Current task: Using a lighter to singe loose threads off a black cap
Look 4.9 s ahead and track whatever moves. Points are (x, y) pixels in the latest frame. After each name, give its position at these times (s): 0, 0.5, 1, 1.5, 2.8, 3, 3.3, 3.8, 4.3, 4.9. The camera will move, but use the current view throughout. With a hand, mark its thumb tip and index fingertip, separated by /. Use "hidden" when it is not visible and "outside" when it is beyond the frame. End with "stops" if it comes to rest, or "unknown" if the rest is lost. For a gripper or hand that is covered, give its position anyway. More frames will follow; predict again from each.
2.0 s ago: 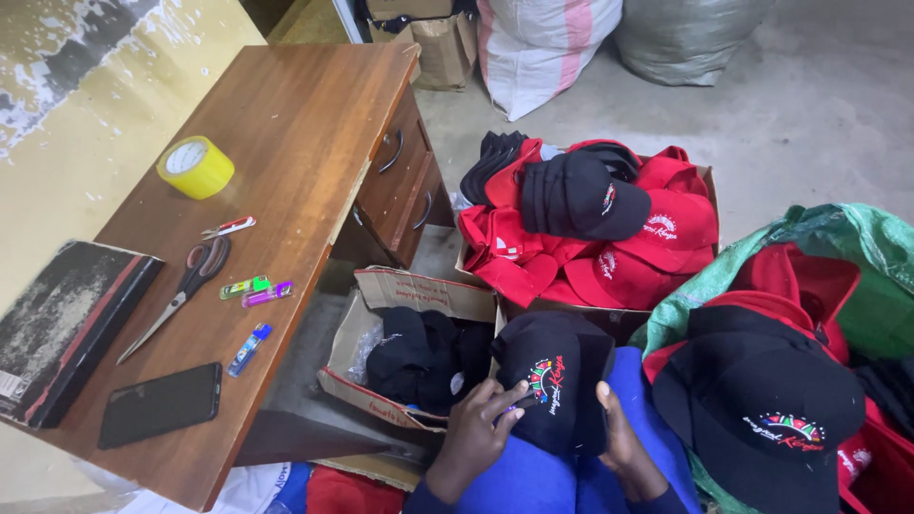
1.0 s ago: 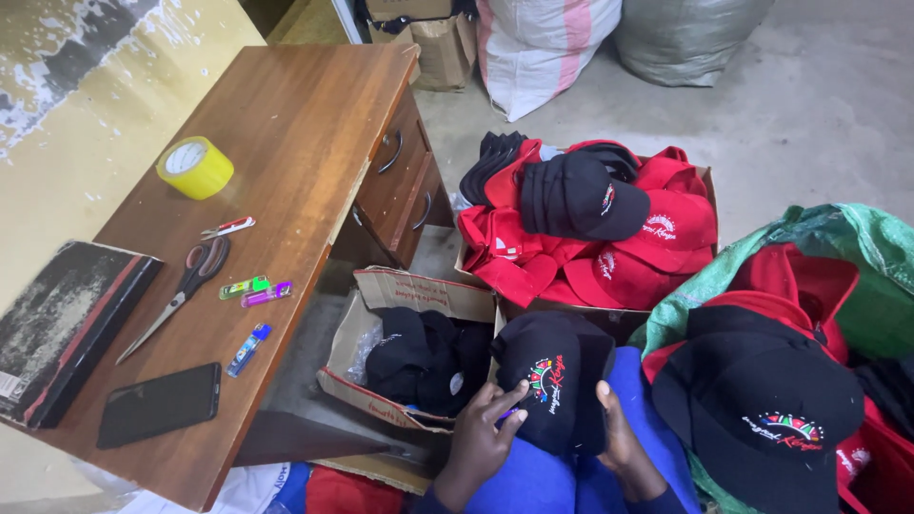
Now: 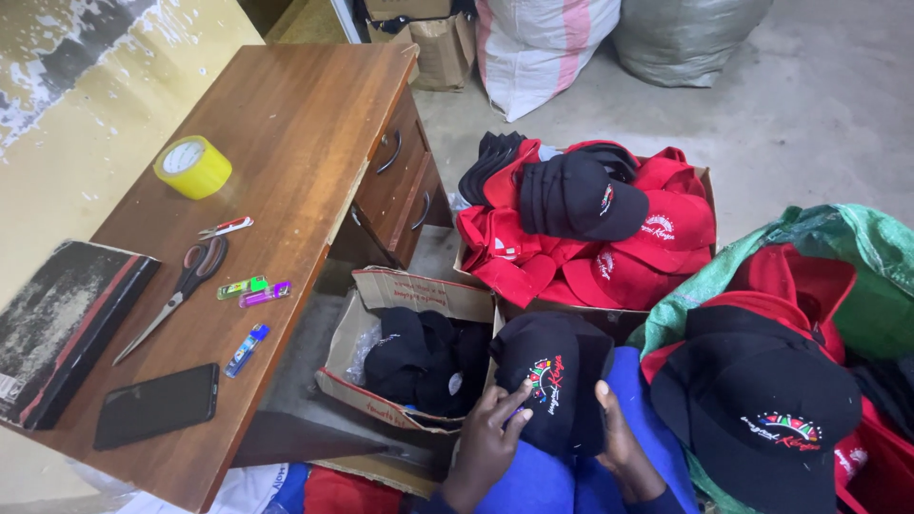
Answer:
small purple tool with metal tip: (511, 415) (506, 411) (512, 403) (510, 412) (514, 407) (517, 406) (511, 405) (489, 395) stops
left hand: (525, 415)/(531, 388) (518, 414)/(527, 388) (515, 411)/(527, 386) (525, 414)/(531, 385) (516, 410)/(526, 388) (520, 413)/(527, 387) (520, 411)/(532, 389) (516, 400)/(519, 374) (524, 399)/(526, 374) (512, 403)/(514, 380)
right hand: (602, 387)/(571, 380) (604, 387)/(573, 380) (603, 385)/(573, 379) (604, 387)/(573, 382) (602, 393)/(572, 385) (601, 394)/(572, 386) (601, 394)/(571, 386) (591, 417)/(571, 380) (590, 419)/(565, 390) (585, 426)/(563, 393)

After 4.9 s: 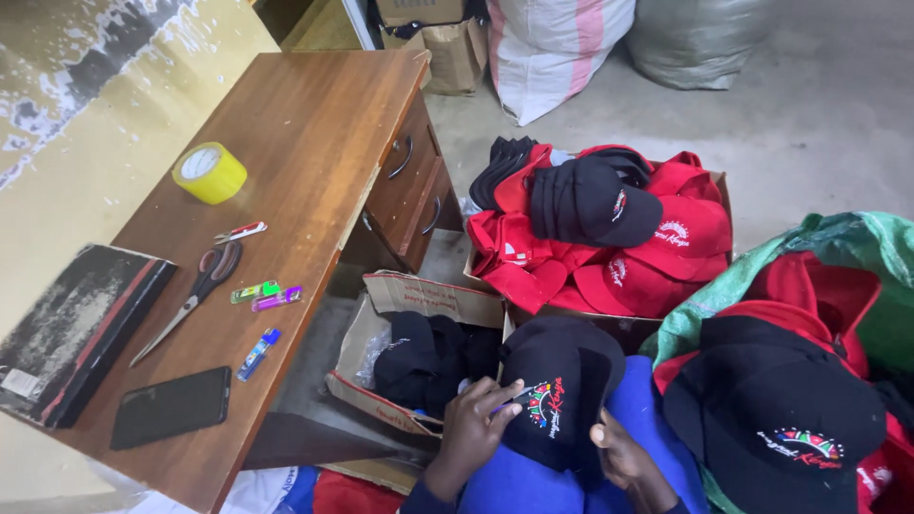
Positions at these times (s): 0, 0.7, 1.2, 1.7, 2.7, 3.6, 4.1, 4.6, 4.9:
small purple tool with metal tip: (501, 403) (498, 400) (496, 396) (503, 391) (505, 379) stops
left hand: (518, 409)/(520, 386) (517, 403)/(524, 389) (517, 400)/(523, 384) (513, 398)/(525, 379) (512, 388)/(524, 379) stops

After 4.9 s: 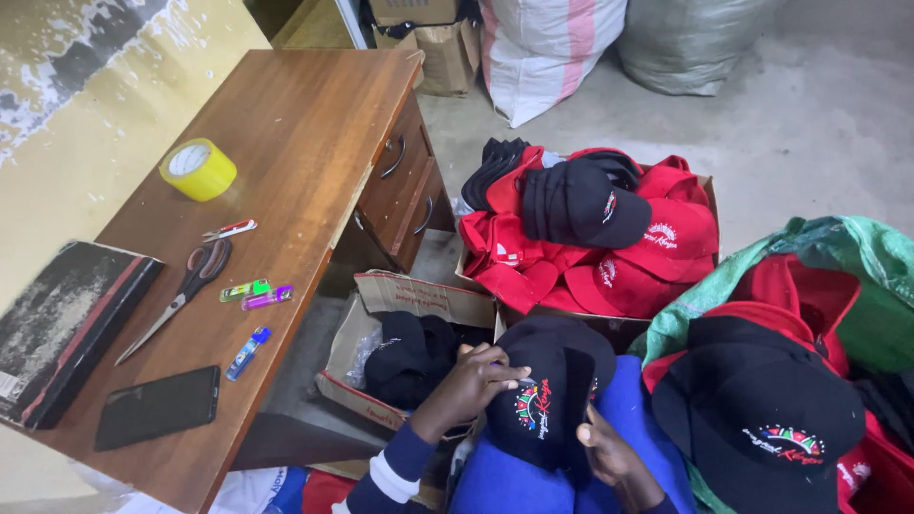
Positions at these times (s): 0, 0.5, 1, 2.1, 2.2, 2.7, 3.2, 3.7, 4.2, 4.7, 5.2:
small purple tool with metal tip: (507, 377) (482, 394) (484, 399) (484, 399) (486, 399) (487, 409) (491, 406) (497, 405) (487, 403) (492, 415) (492, 418)
left hand: (513, 386)/(527, 376) (500, 409)/(511, 386) (504, 413)/(510, 390) (503, 409)/(509, 386) (505, 407)/(512, 387) (508, 420)/(513, 396) (508, 419)/(514, 396) (511, 423)/(522, 398) (507, 414)/(512, 392) (505, 425)/(509, 398) (503, 423)/(506, 398)

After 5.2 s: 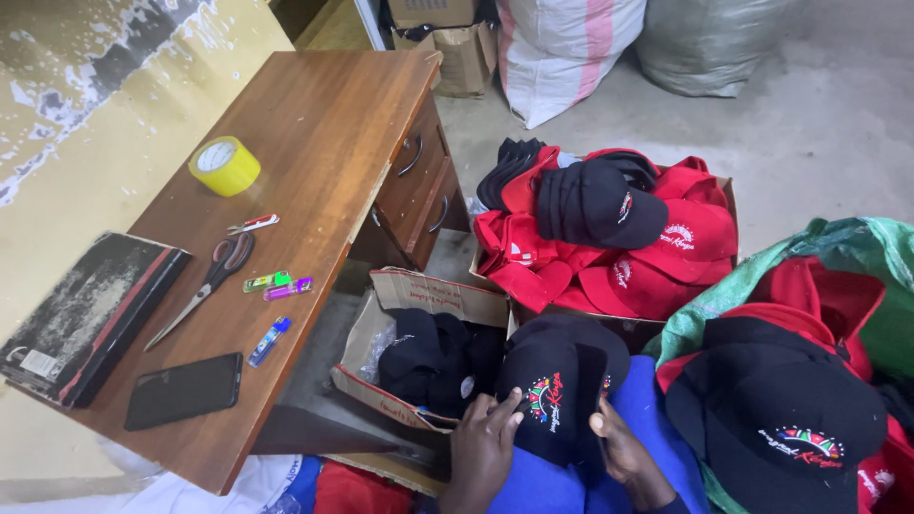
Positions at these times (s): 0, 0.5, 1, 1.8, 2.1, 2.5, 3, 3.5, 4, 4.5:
small purple tool with metal tip: (504, 413) (511, 411) (510, 410) (531, 406) (532, 408) (528, 406) (532, 400) (520, 379) (527, 376) (529, 380)
left hand: (515, 418)/(519, 394) (522, 415)/(525, 392) (519, 414)/(520, 390) (535, 417)/(538, 389) (538, 413)/(542, 389) (532, 416)/(541, 392) (538, 408)/(540, 382) (528, 388)/(538, 376) stops

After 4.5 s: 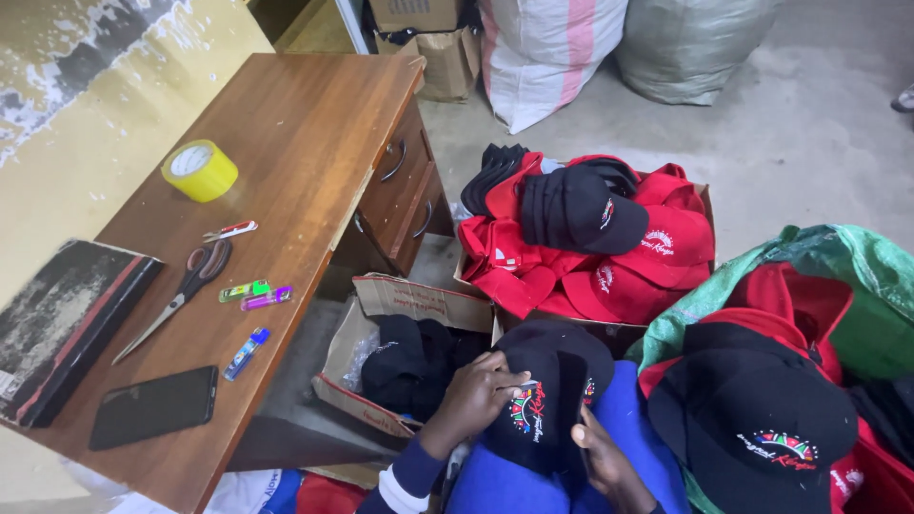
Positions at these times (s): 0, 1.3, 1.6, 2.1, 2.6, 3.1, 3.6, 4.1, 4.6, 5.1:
small purple tool with metal tip: (514, 387) (512, 411) (521, 425) stops
left hand: (515, 392)/(527, 379) (525, 415)/(532, 396) (526, 433)/(534, 411) (526, 430)/(535, 410) (527, 430)/(534, 407) (523, 432)/(532, 412) stops
right hand: (572, 433)/(561, 390) (577, 419)/(572, 395) (573, 420)/(560, 391) (574, 417)/(563, 389) (575, 415)/(565, 391) (575, 419)/(568, 396) (574, 417)/(561, 392) (578, 416)/(570, 395) stops

